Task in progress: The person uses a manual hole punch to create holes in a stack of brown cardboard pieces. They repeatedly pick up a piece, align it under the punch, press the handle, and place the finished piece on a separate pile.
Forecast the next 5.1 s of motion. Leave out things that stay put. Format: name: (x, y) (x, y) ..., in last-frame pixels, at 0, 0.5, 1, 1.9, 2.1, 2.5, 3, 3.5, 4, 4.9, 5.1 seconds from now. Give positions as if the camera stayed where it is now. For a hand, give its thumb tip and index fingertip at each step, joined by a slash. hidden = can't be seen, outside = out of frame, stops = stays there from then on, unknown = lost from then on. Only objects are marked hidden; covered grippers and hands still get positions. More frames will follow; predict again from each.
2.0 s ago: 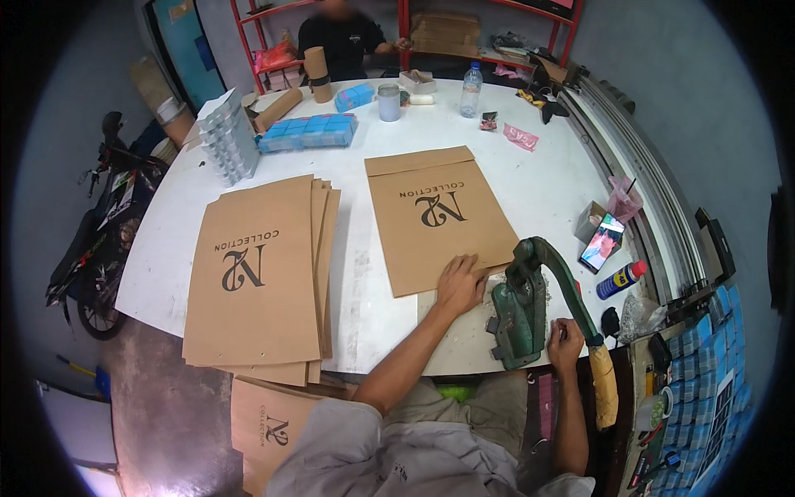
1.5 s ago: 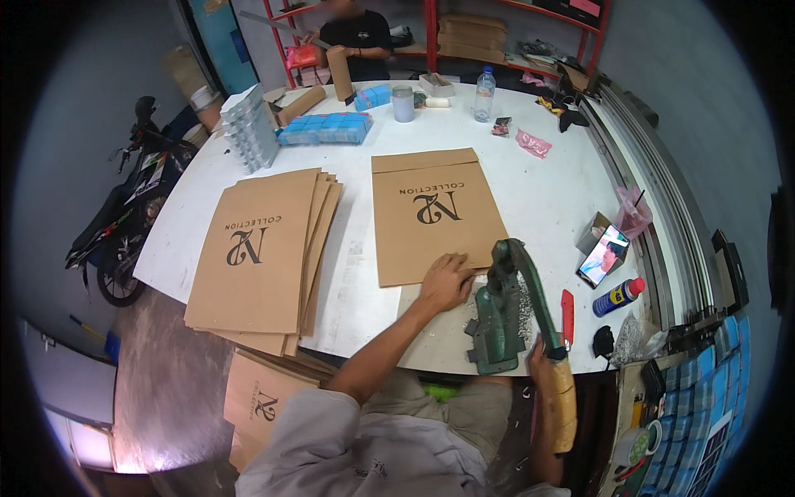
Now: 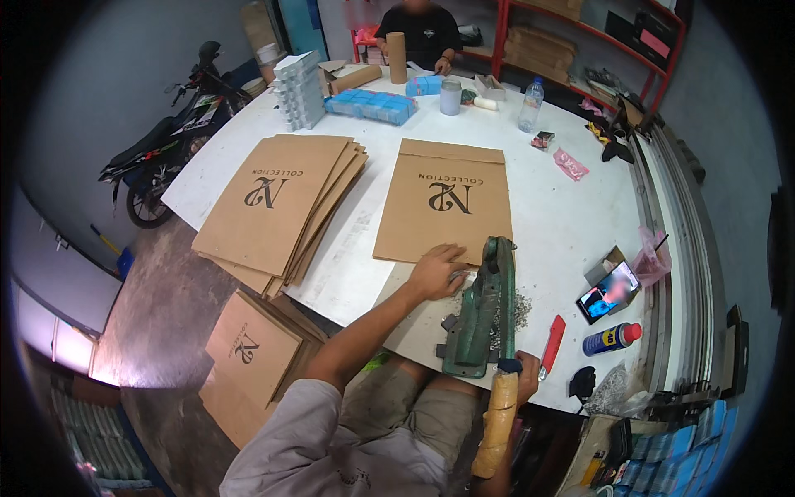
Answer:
large brown paper bag with logo: (447, 201) (447, 201) (447, 201) (452, 205) (455, 204) (474, 205) (487, 233) (490, 233) (493, 235) (446, 135) (353, 165)
left hand: (463, 275)/(466, 266) (467, 278)/(469, 269) (468, 281)/(473, 271) (413, 273)/(432, 261) (406, 264)/(433, 254) (437, 266)/(457, 256) (463, 300)/(475, 286) (476, 304)/(478, 294) (475, 302)/(475, 293) (386, 203)/(394, 203) (291, 215)/(297, 215)
right hand: (516, 360)/(518, 355) (519, 362)/(525, 357) (530, 365)/(531, 366) (498, 312)/(500, 303) (494, 313)/(496, 305) (511, 301)/(506, 297) (507, 310)/(503, 308) (508, 307)/(504, 307) (551, 327)/(561, 311) (567, 411)/(565, 394) (552, 424)/(549, 413)

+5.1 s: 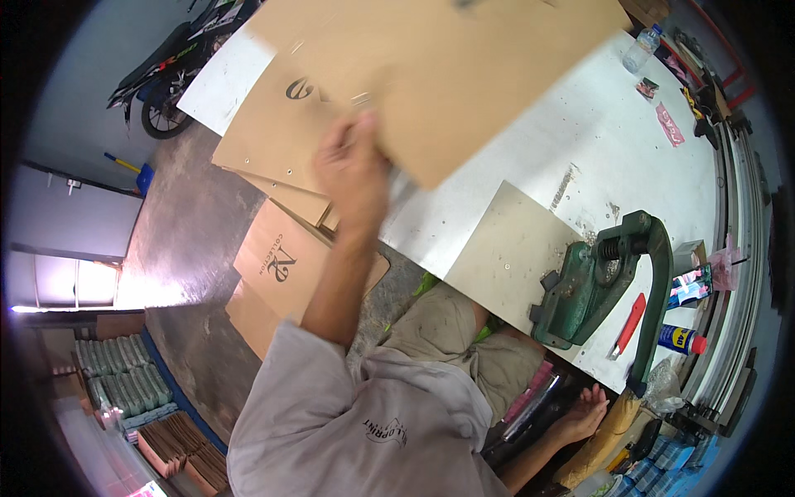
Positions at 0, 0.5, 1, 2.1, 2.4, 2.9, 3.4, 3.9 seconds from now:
large brown paper bag with logo: (453, 56) (317, 105) (329, 91) (322, 108) (318, 107) (307, 88) (312, 109) (312, 114)
stack of large brown paper bags: (280, 130) (280, 130) (342, 102) (333, 113) (328, 113) (319, 99) (324, 112) (320, 117)
left hand: (370, 115)/(378, 116) (268, 196)/(268, 201) (258, 74)/(265, 78) (248, 83)/(258, 98) (259, 73)/(269, 84) (290, 38)/(301, 60) (274, 48)/(283, 79) (231, 64)/(252, 89)
right hand: (604, 404)/(602, 389) (479, 382)/(486, 377) (389, 114)/(432, 126) (328, 153)/(388, 151) (336, 139)/(389, 136) (379, 67)/(427, 90) (355, 105)/(406, 127) (354, 122)/(396, 138)

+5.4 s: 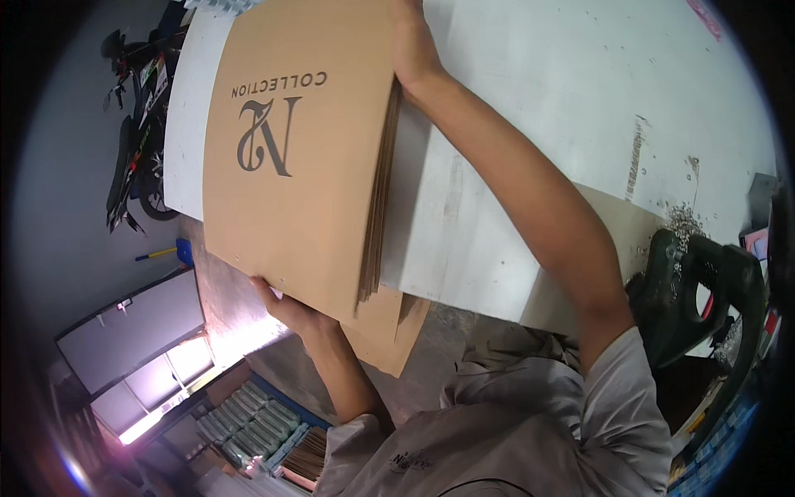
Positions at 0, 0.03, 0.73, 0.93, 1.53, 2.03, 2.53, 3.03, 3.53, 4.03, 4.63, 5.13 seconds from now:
large brown paper bag with logo: (286, 137) (280, 143) (267, 141) (267, 142) (260, 115) (253, 121) (267, 125) (285, 233) stops
stack of large brown paper bags: (296, 144) (292, 150) (288, 145) (288, 146) (286, 116) (281, 119) (292, 124) (300, 233) stops
bunch of small brown paper bags: (376, 321) (376, 321) (376, 321) (376, 321) (376, 321) (376, 321) (376, 321) (376, 321) (376, 321) (339, 301) (339, 315) (301, 351)
left hand: (253, 277)/(272, 241) (253, 278)/(270, 241) (253, 275)/(273, 226) (242, 279)/(252, 235) (194, 133)/(230, 141) (194, 135)/(231, 145) (161, 193)/(175, 183) (323, 298)/(326, 290) (385, 317)/(400, 313) (383, 301)/(392, 290) (382, 322)/(384, 315) (313, 363)/(308, 365)
right hand: outside outside (344, 191)/(393, 160) (355, 194)/(394, 158) (309, 147)/(383, 133) (291, 149)/(376, 134) (305, 169)/(380, 139) (339, 199)/(405, 142) (426, 244)/(459, 185) (427, 243)/(453, 192) (433, 239)/(450, 196) (436, 243)/(453, 199)

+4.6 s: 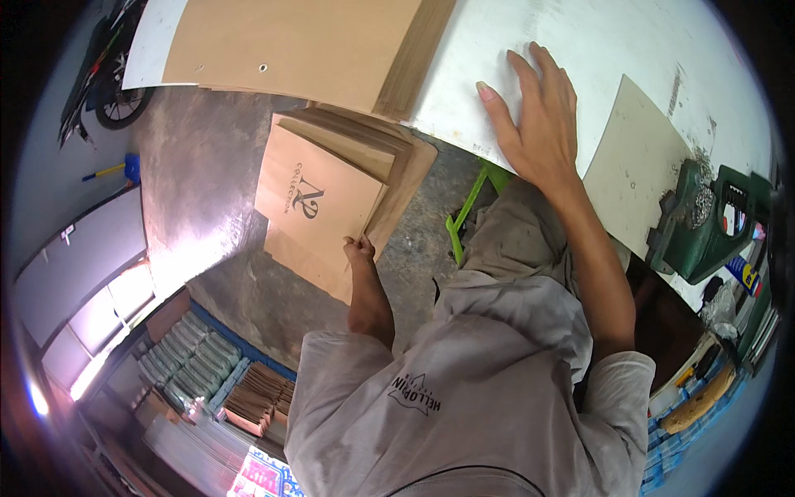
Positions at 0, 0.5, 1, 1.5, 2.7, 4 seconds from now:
bunch of small brown paper bags: (317, 196) (275, 223) (288, 244) (331, 187) (325, 178) (319, 182)
left hand: (341, 239)/(345, 231) (264, 279)/(257, 282) (186, 258)/(204, 258) (356, 225)/(360, 224) (343, 204)/(358, 192) (328, 205)/(340, 193)
right hand: (486, 92)/(515, 53) (492, 94)/(522, 54) (490, 102)/(520, 57) (486, 102)/(512, 60) (483, 104)/(506, 63) (478, 101)/(504, 64)

